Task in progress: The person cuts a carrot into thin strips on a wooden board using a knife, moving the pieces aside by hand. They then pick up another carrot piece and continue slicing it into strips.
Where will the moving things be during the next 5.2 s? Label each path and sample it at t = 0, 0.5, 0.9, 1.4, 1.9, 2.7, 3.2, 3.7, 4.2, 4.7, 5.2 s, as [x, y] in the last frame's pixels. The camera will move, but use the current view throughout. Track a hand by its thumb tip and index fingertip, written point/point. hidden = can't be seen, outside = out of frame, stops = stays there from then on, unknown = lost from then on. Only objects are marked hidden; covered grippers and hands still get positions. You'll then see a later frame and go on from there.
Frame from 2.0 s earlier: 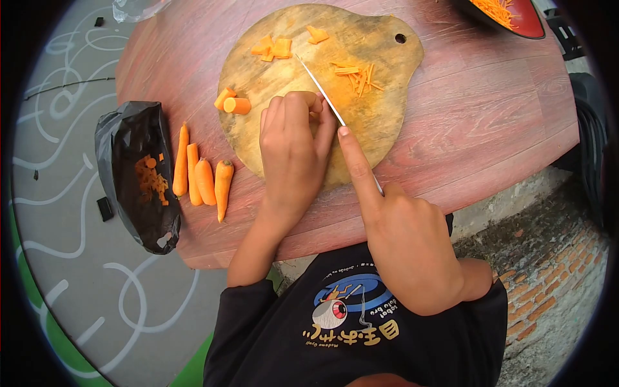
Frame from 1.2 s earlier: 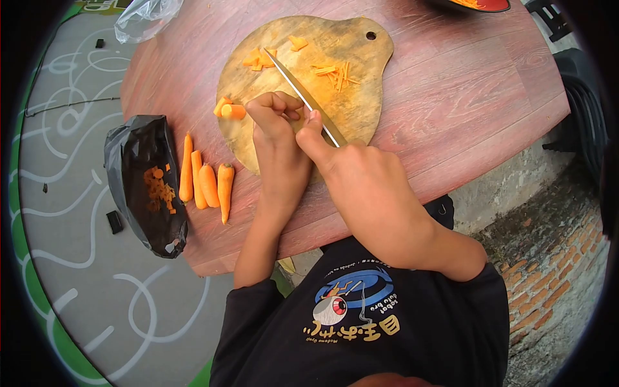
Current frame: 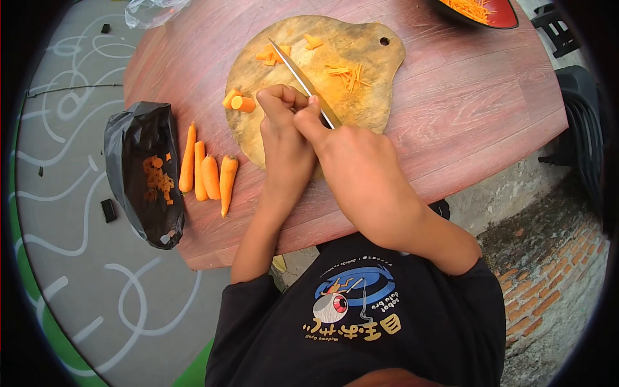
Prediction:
steel chef's knife: [309, 90] [307, 86] [308, 93] [305, 91] [295, 81] [300, 89] [298, 88] [300, 77] [381, 109] [350, 80] [370, 104]
left hand: [320, 104]/[291, 101] [314, 99]/[289, 100] [315, 97]/[289, 100] [312, 97]/[288, 101] [307, 92]/[283, 99] [310, 99]/[286, 103] [308, 99]/[283, 101] [312, 100]/[286, 98] [325, 86]/[304, 57] [221, 76]/[221, 64] [310, 102]/[303, 98]
right hand: [331, 153]/[318, 112] [325, 146]/[313, 115] [329, 153]/[320, 120] [331, 154]/[317, 119] [319, 139]/[304, 102] [322, 151]/[312, 113] [319, 146]/[308, 108] [324, 135]/[311, 94] [395, 137]/[384, 75] [436, 120]/[386, 90] [425, 112]/[385, 95]

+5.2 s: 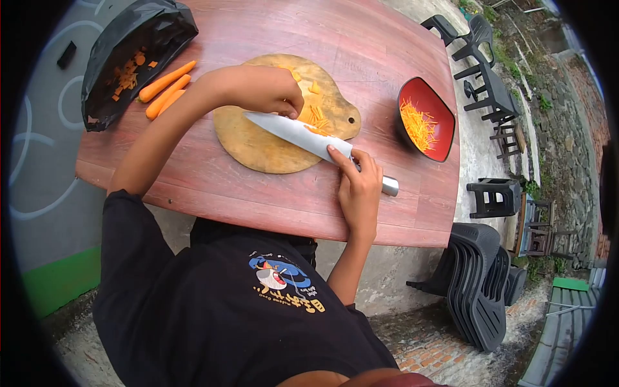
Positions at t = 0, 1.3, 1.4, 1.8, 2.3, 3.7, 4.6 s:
steel chef's knife: [319, 145] [311, 152] [311, 152] [310, 156] [305, 159] [333, 157] [379, 170]
left hand: [293, 116]/[288, 112] [317, 117]/[319, 115] [316, 116]/[318, 113] [317, 134]/[327, 128] [316, 117]/[333, 107] [242, 92]/[253, 93] [293, 69]/[312, 61]
right hand: [346, 173]/[333, 145] [339, 178]/[323, 156] [338, 178]/[322, 156] [338, 180]/[321, 158] [334, 183]/[315, 162] [357, 190]/[350, 157] [373, 188]/[372, 180]

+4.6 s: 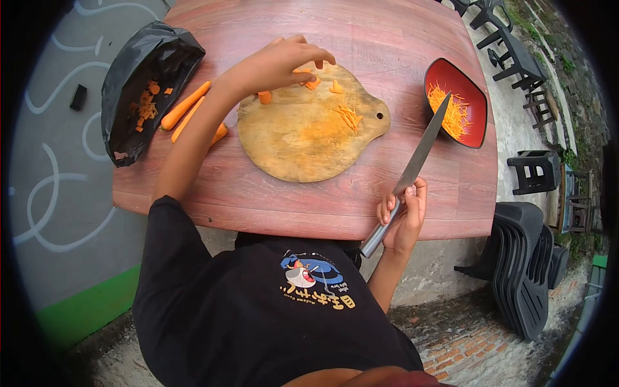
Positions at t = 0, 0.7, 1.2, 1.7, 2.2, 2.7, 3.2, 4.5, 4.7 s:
steel chef's knife: [414, 166] [406, 167] [398, 166] [398, 168] [398, 167] [350, 172] [332, 169] [319, 164] [314, 149]
flat carrot slice: hidden hidden [305, 78] [303, 76] [308, 78] [315, 138] [313, 139] [312, 129] [309, 128]
left hand: [309, 73]/[326, 61] [310, 71]/[327, 60] [319, 64]/[326, 63] [305, 61]/[314, 60] [309, 81]/[318, 66] [314, 137]/[310, 115] [313, 141]/[315, 124] [310, 143]/[313, 121] [311, 147]/[313, 120]
right hand: [409, 186]/[407, 177] [407, 184]/[407, 176] [399, 184]/[399, 176] [399, 183]/[399, 175] [396, 183]/[400, 176] [349, 194]/[359, 171] [332, 205]/[340, 179] [315, 207]/[316, 182] [309, 191]/[312, 166]

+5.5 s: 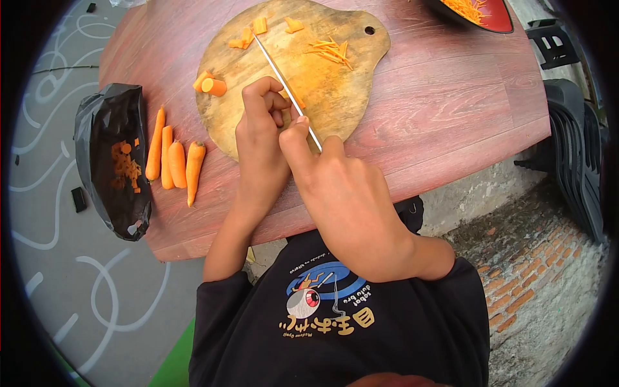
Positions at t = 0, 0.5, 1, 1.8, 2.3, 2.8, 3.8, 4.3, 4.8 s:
steel chef's knife: [297, 107] [283, 84] [281, 82] [282, 89] [282, 91] [280, 91] [333, 73] [373, 51] [367, 31]
flat carrot slice: [286, 96] hidden hidden [296, 105] [295, 108] [295, 112] [288, 99] [301, 74] [309, 81]
left hand: [300, 119]/[275, 88] [293, 102]/[275, 88] [291, 103]/[270, 85] [288, 104]/[269, 88] [287, 107]/[263, 85] [288, 111]/[266, 87] [292, 113]/[276, 86] [308, 77]/[298, 43] [298, 88]/[306, 48]
right hand: [321, 169]/[306, 125] [302, 141]/[294, 111] [294, 140]/[287, 108] [294, 146]/[290, 118] [288, 147]/[282, 121] [293, 148]/[288, 124] [339, 101]/[343, 61] [390, 98]/[389, 42] [416, 87]/[393, 37]

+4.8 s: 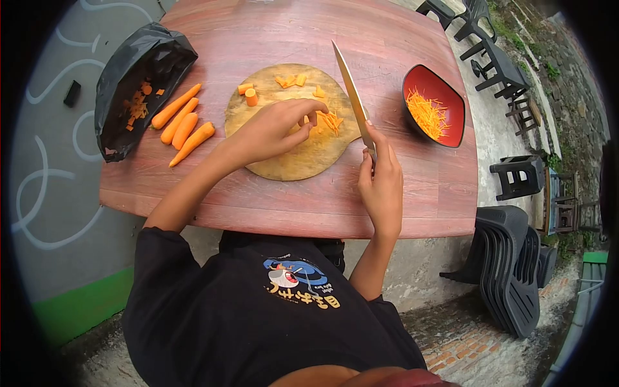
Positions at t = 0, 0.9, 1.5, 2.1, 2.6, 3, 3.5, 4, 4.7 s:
steel chef's knife: [360, 116] [331, 142] [332, 142] [328, 147] [326, 146] [324, 146] [325, 147] [321, 156] [317, 155]
left hand: [308, 127]/[324, 109] [338, 126]/[337, 125] [324, 124]/[326, 121] [314, 117]/[319, 122] [321, 118]/[330, 116] [277, 124]/[296, 111] [313, 119]/[327, 110] [327, 121]/[334, 121] [304, 78]/[312, 72]
right hand: [371, 158]/[371, 125] [351, 171]/[328, 148] [352, 171]/[329, 149] [349, 175]/[326, 154] [348, 174]/[326, 154] [349, 175]/[327, 154] [345, 175]/[329, 158] [340, 181]/[324, 165] [339, 180]/[324, 165]

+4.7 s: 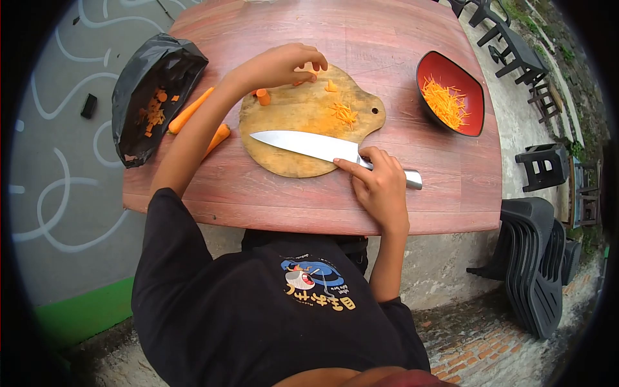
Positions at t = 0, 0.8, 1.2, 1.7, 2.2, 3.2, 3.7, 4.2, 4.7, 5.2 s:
steel chef's knife: [332, 150] [414, 206] [401, 163] [338, 119] [322, 122] [320, 118] [322, 114] [322, 109] [321, 106] [319, 104]
flat carrot slice: [311, 76] [310, 115] [318, 121] [322, 121] hidden hidden hidden hidden [323, 118] [323, 118]
left hand: [314, 74]/[321, 67] [310, 105]/[310, 104] [321, 119]/[322, 112] [319, 126]/[318, 119] [316, 128]/[318, 115] [314, 128]/[309, 120] [314, 121]/[309, 120] [316, 119]/[309, 120] stops
right hand: [356, 175]/[339, 160] [420, 239]/[419, 219] [393, 190]/[410, 163] [341, 164]/[341, 134] [323, 167]/[323, 135] [315, 153]/[317, 128] [314, 151]/[317, 125] [313, 142]/[317, 120] [310, 136]/[314, 116] [307, 137]/[312, 112]

